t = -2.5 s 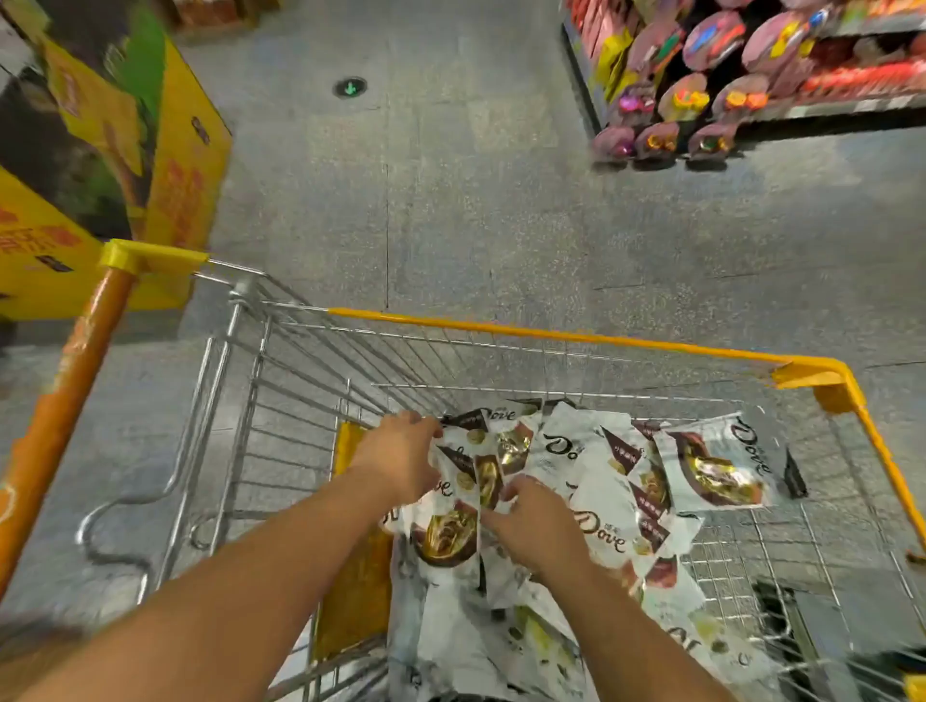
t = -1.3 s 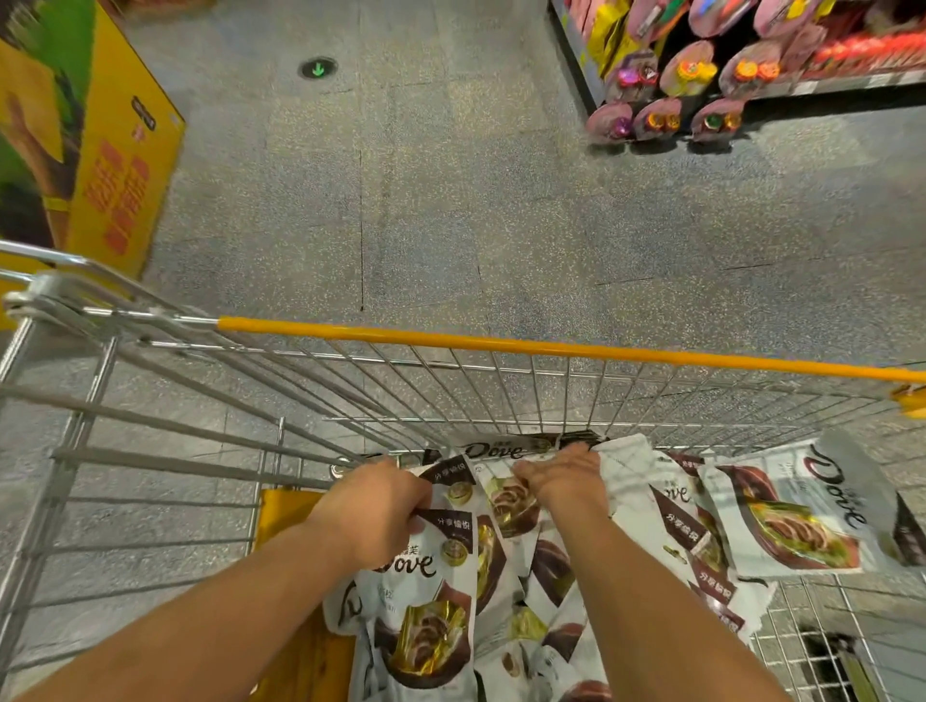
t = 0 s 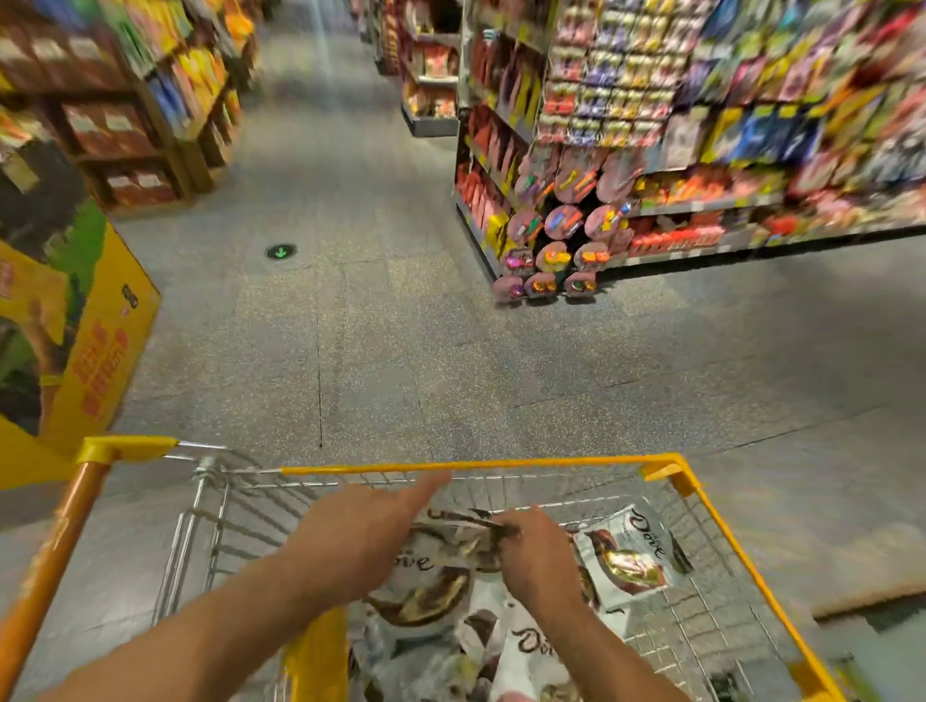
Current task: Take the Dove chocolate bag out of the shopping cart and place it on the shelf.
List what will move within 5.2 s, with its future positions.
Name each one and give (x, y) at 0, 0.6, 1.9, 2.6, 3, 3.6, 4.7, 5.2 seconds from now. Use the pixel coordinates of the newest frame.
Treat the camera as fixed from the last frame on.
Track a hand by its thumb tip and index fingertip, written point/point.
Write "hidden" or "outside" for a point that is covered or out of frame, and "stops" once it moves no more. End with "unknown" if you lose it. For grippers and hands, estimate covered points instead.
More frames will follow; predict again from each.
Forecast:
white Dove chocolate bag: (470, 538) outside hidden hidden hidden hidden hidden hidden
left hand: (404, 522)/(451, 461) outside unknown
right hand: (505, 540)/(483, 539) outside unknown

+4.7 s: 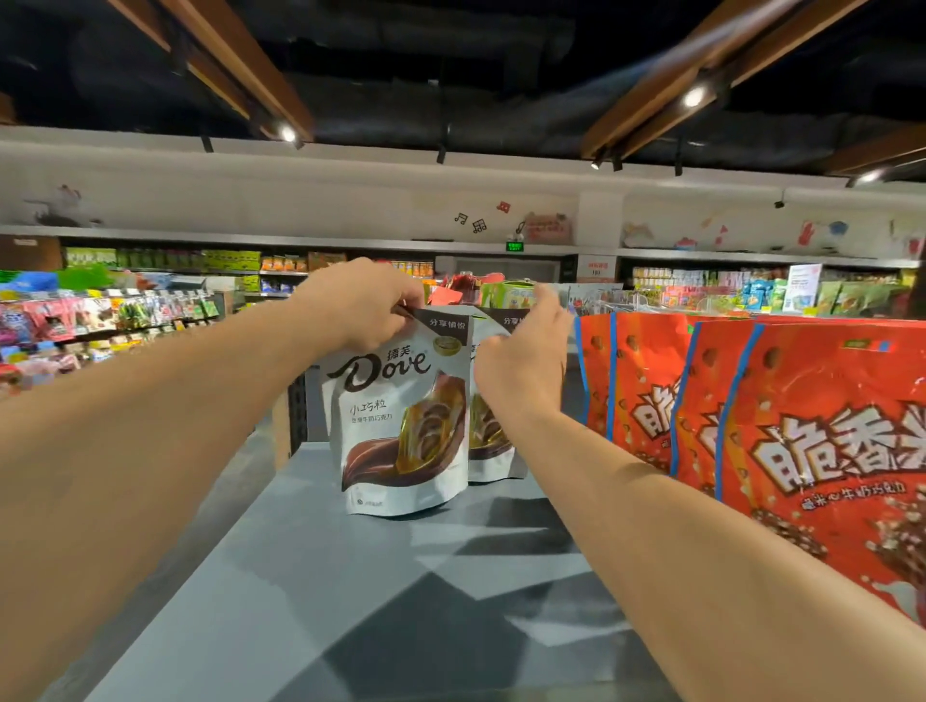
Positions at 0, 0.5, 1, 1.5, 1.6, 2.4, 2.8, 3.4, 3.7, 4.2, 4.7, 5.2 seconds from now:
white Dove chocolate bag: (401, 415) (363, 400) (361, 396) (330, 391) stops
white Dove chocolate bag: (495, 420) (491, 382) (480, 383) (578, 501) stops
left hand: (406, 319)/(414, 325) (384, 319)/(386, 319) (362, 317)/(364, 283) outside/(100, 628) outside unknown
right hand: (500, 342)/(532, 292) (441, 384)/(432, 384) (445, 398)/(440, 406) (222, 690)/(263, 654) outside unknown

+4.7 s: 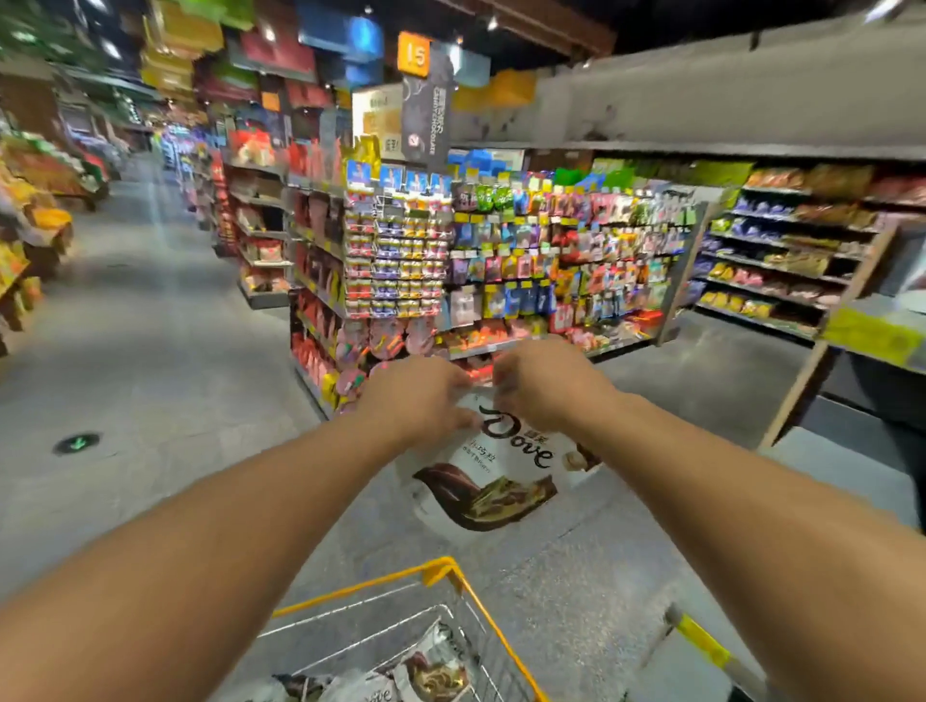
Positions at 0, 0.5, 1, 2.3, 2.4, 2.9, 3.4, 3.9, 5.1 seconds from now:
white Dove chocolate bag: (492, 466) outside outside outside outside outside outside outside outside
left hand: (492, 419)/(476, 384) outside outside outside outside outside outside/(851, 303) outside outside
right hand: (498, 390)/(494, 391) outside outside outside outside outside outside outside outside

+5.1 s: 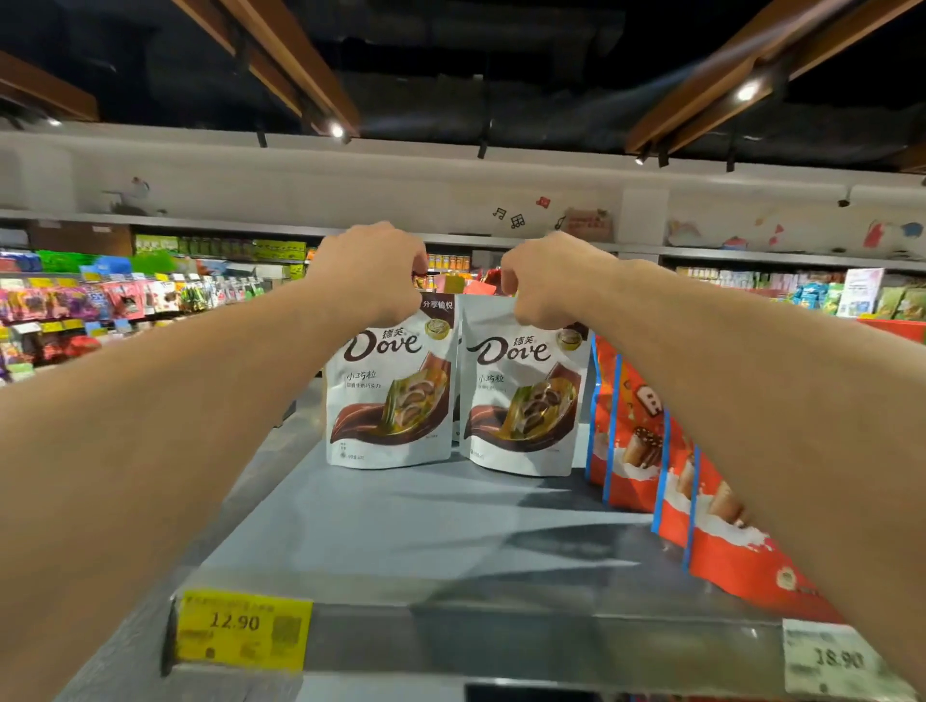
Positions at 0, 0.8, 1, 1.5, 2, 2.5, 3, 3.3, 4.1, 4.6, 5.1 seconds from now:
white Dove chocolate bag: (391, 384) (344, 515) stops
white Dove chocolate bag: (524, 386) (529, 411) stops

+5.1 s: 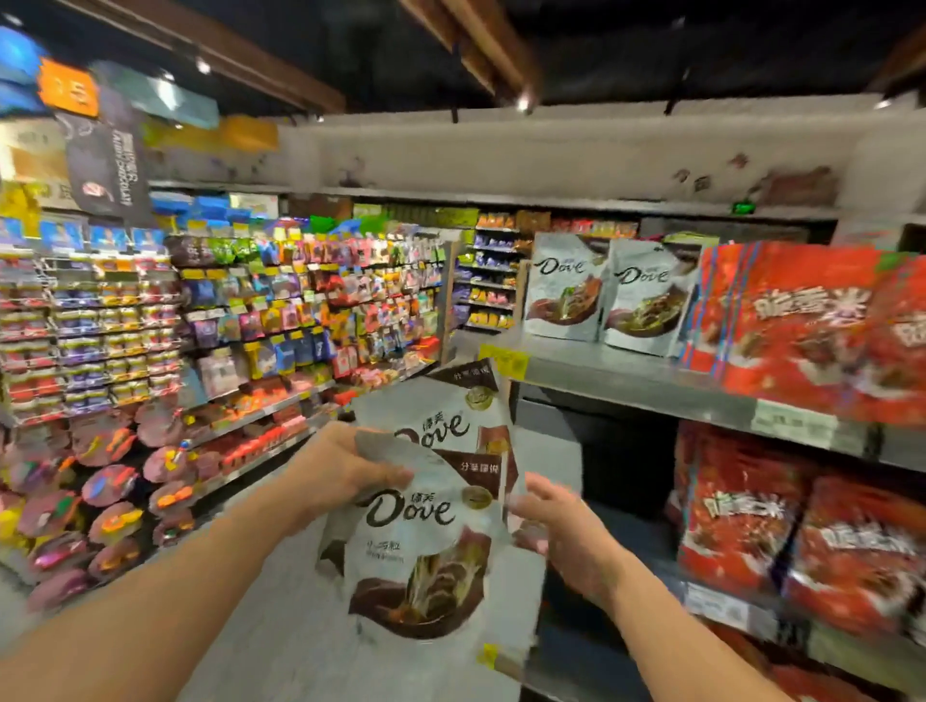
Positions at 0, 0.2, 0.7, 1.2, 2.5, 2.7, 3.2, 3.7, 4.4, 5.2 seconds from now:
white Dove chocolate bag: (420, 547) (563, 454) (577, 259) (578, 258) (579, 291) (617, 296) (652, 301) (649, 298) stops
white Dove chocolate bag: (333, 543) (486, 436) (528, 266) (530, 261) (553, 279) (556, 281) (566, 283) (561, 282) (563, 287) (562, 279)
white Dove chocolate bag: (441, 417) (627, 317) (698, 243) (657, 286) (644, 241) (644, 241) hidden hidden hidden hidden
left hand: (418, 475)/(409, 471) (544, 390)/(530, 383) (567, 196)/(553, 189) (577, 211)/(573, 204) (568, 230)/(563, 238) (563, 230)/(562, 235) (552, 231)/(552, 237) (541, 231)/(543, 227) (546, 230)/(540, 236) (517, 267)/(494, 254)
right hand: (495, 512)/(488, 502) (613, 413)/(605, 405) (698, 285)/(690, 285) (678, 325)/(686, 320) (609, 285)/(618, 286) (649, 287)/(658, 289) (701, 298)/(710, 293) (656, 298)/(683, 285) (625, 323)/(620, 320) (576, 325)/(577, 324)

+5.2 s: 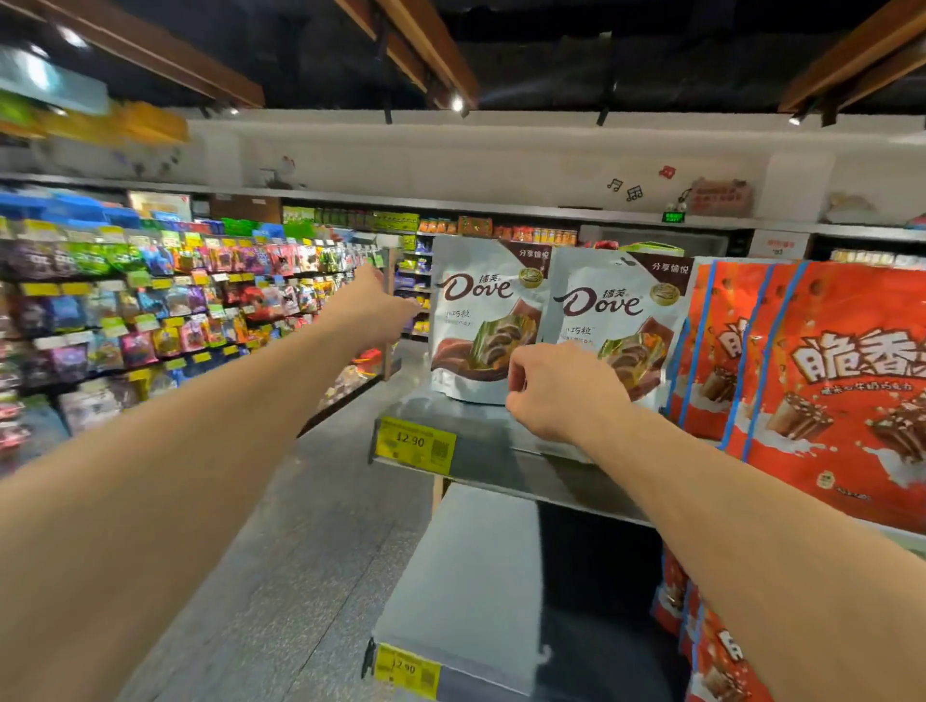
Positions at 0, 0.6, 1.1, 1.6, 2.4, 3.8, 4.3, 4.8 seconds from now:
white Dove chocolate bag: hidden hidden hidden hidden hidden (814, 432) (644, 348) (641, 352)
pair of white Dove chocolate bags: hidden hidden hidden hidden hidden (473, 408) (453, 302) (459, 324)
left hand: (418, 301)/(385, 280) outside unknown
right hand: (510, 392)/(511, 389) outside unknown

